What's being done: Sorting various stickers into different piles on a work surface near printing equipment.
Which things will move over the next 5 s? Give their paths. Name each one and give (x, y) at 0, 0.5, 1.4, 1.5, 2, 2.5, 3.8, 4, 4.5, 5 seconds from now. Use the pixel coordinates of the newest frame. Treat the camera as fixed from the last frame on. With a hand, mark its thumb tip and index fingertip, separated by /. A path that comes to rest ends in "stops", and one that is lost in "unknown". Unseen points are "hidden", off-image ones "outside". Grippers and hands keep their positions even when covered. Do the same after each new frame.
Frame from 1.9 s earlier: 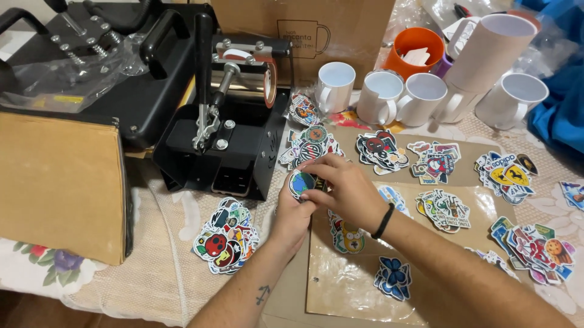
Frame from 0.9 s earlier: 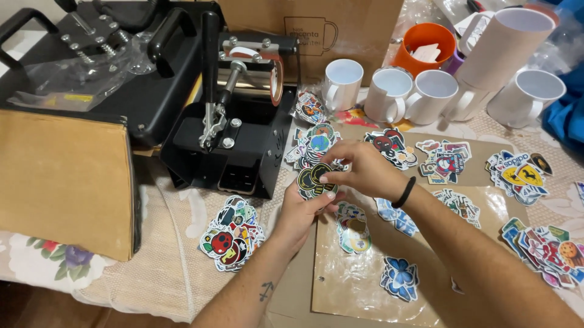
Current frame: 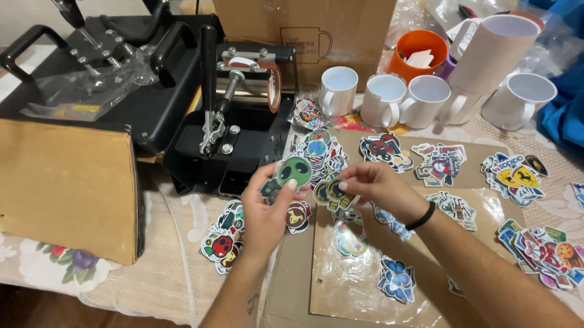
black and yellow gas mask sticker: (332, 193) (299, 215) (297, 212) stops
green alien sticker: (295, 170) (277, 203) (288, 209) (294, 207) (363, 228) (386, 239) (406, 234) (406, 235) (367, 190) (335, 154)
teal and green character sticker: (272, 188) (258, 217) (262, 222) (268, 220) (305, 220) (357, 209) (345, 214) (352, 222) (343, 209) (352, 219)
small dark glossy sticker: hidden hidden hidden hidden hidden (380, 223) (372, 223) (383, 237) (446, 166) hidden
left hand: (292, 182)/(286, 162) (280, 211)/(277, 196) (285, 218)/(276, 205) (291, 216)/(281, 203) (315, 224)/(314, 207) (367, 220)/(376, 217) (364, 227)/(361, 225) (372, 239)/(369, 235) (355, 219)/(334, 175) (360, 227)/(356, 212)
right hand: (341, 187)/(337, 181) (302, 206)/(302, 202) (298, 192)/(300, 189) (303, 181)/(304, 188) (375, 228)/(367, 227) (401, 243)/(405, 221) (404, 237)/(397, 234) (396, 242)/(396, 247) (452, 162)/(460, 171) (342, 157)/(339, 141)

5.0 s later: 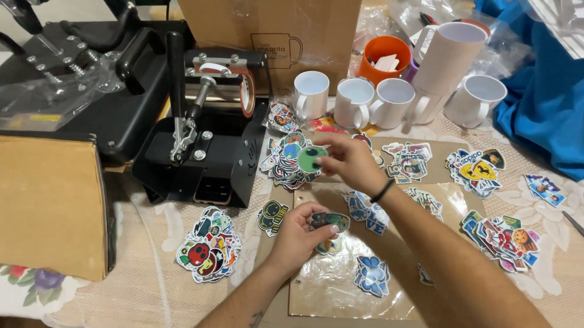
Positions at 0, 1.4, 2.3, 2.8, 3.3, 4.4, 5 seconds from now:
green alien sticker: (311, 159) (264, 166) stops
teal and green character sticker: (328, 221) (398, 248) outside outside hidden hidden hidden
red cherry skull sticker: (198, 253) (198, 253) (198, 253) (198, 253) (198, 253) (198, 253) (217, 255)
left hand: (337, 229)/(332, 215) (325, 243)/(327, 231) (289, 223)/(294, 221) (278, 227)/(282, 222) (215, 231)/(218, 224) (226, 274)/(197, 232) (236, 286)/(197, 228)
right hand: (317, 161)/(313, 146) (406, 249)/(402, 228) outside outside (486, 150)/(488, 133) (218, 264)/(219, 243) (219, 251)/(209, 238)

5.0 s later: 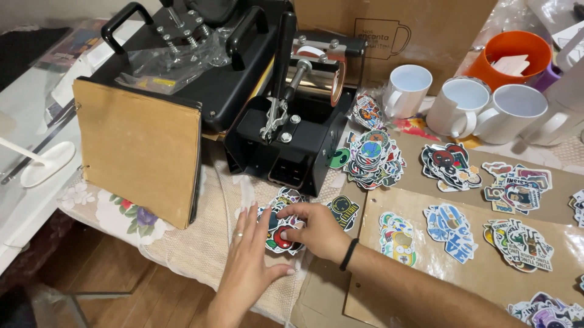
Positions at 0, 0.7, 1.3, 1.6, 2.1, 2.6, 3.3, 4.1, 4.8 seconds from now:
small dark teal sticker: (271, 220) (413, 187) (374, 154) (374, 155) (374, 155) (374, 155) hidden hidden hidden
red cherry skull sticker: (284, 237) (393, 230) (375, 212) (373, 207) (380, 210) (378, 181) (374, 142) stops
yellow smiley sticker: hidden hidden hidden hidden hidden (371, 200) (368, 193) (380, 194) (407, 167)
round maroon Iron Man sticker: hidden hidden hidden hidden hidden hidden hidden (363, 208) (352, 197)
left hand: (294, 270)/(269, 207) (396, 220)/(398, 211) (363, 195)/(389, 193) (362, 194)/(378, 192) (364, 190)/(381, 194) (361, 189)/(377, 193) (382, 211)/(378, 187) (389, 218)/(389, 204) (376, 200)/(376, 202)
right hand: (284, 233)/(277, 218) (421, 221)/(419, 197) (388, 148)/(391, 146) (373, 219)/(368, 193) (379, 219)/(383, 203) (388, 209)/(390, 205) (385, 198)/(370, 193) (399, 209)/(385, 190) (406, 171)/(404, 165)

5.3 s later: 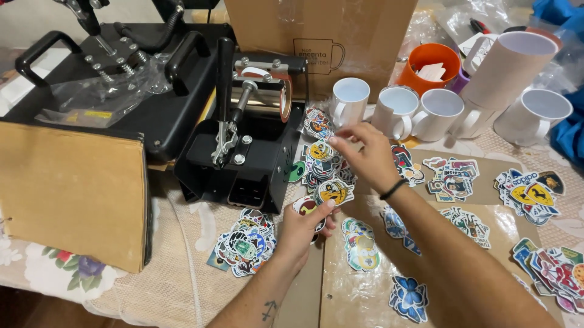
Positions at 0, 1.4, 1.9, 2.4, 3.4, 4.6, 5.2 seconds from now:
yellow cartoon face sticker: (334, 191) (324, 153) (324, 153) (324, 153) (324, 153) hidden hidden
round maroon Iron Man sticker: (307, 208) (323, 197) (319, 220) (305, 214) hidden (317, 230) (317, 230)
round black and red sticker: hidden hidden hidden hidden (307, 217) (314, 252) (314, 252)
yellow and purple logo sticker: hidden hidden hidden hidden (276, 214) (324, 149) (328, 150)
white lettered logo sticker: hidden hidden hidden hidden hidden (288, 216) (303, 210)
left hand: (332, 206)/(330, 211) (330, 206)/(326, 192) (318, 236)/(316, 214) (303, 230)/(298, 210) (301, 222)/(297, 210) (292, 232)/(306, 208) (296, 217)/(292, 215)
right hand: (329, 141)/(335, 135) (332, 208)/(319, 196) (323, 219)/(318, 205) (310, 210)/(307, 209) (309, 215)/(310, 210) (331, 148)/(332, 149) (312, 224)/(304, 214)

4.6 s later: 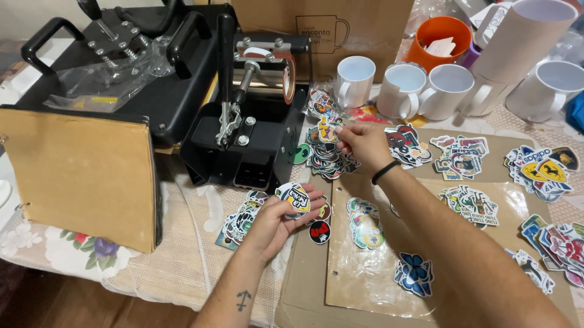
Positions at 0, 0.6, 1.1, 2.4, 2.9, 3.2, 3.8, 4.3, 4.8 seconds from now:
white lettered logo sticker: (294, 197) (308, 190) hidden hidden hidden hidden hidden hidden hidden
yellow Ferrari shield sticker: hidden hidden (314, 202) (364, 200) (432, 188) (471, 182) (546, 169) (553, 176) (553, 176)
round dark blue sticker: hidden (294, 206) (294, 209) (294, 212) (296, 212) (294, 211) (303, 204) (312, 206) (319, 211)
left hand: (298, 212)/(312, 189) (301, 197)/(298, 197) (310, 203)/(305, 204) (315, 209)/(310, 215) (309, 195)/(316, 206) (297, 193)/(310, 201) (303, 204)/(315, 190) (313, 204)/(302, 206) (309, 196)/(317, 196)
right hand: (336, 129)/(337, 131) (317, 203)/(309, 194) (322, 205)/(313, 196) (368, 203)/(364, 195) (338, 165)/(336, 171) (328, 130)/(345, 138) (550, 161)/(554, 158) (333, 224)/(333, 212) (328, 211)/(332, 204)

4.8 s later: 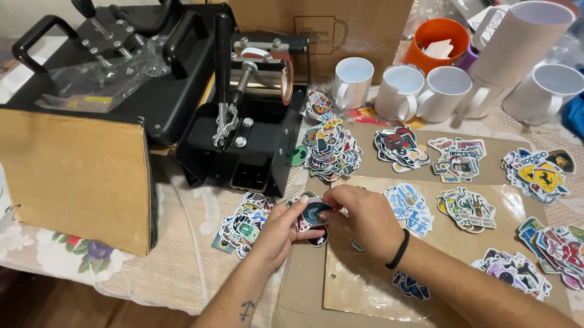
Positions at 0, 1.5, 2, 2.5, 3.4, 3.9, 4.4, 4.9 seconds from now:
blue and yellow can sticker: hidden (332, 202) (339, 208) (354, 235) (514, 210) (558, 195) (435, 168) (413, 138)
red and white sticker: hidden (307, 200) (317, 208) (308, 201) (314, 204) (311, 203) (315, 203) (326, 201)
left hand: (306, 199)/(314, 199) (330, 212)/(331, 208) (340, 214)/(343, 208) (308, 192)/(329, 192) (315, 196)/(312, 204) (314, 197)/(317, 200) (320, 200)/(319, 198) (319, 194)/(331, 198)

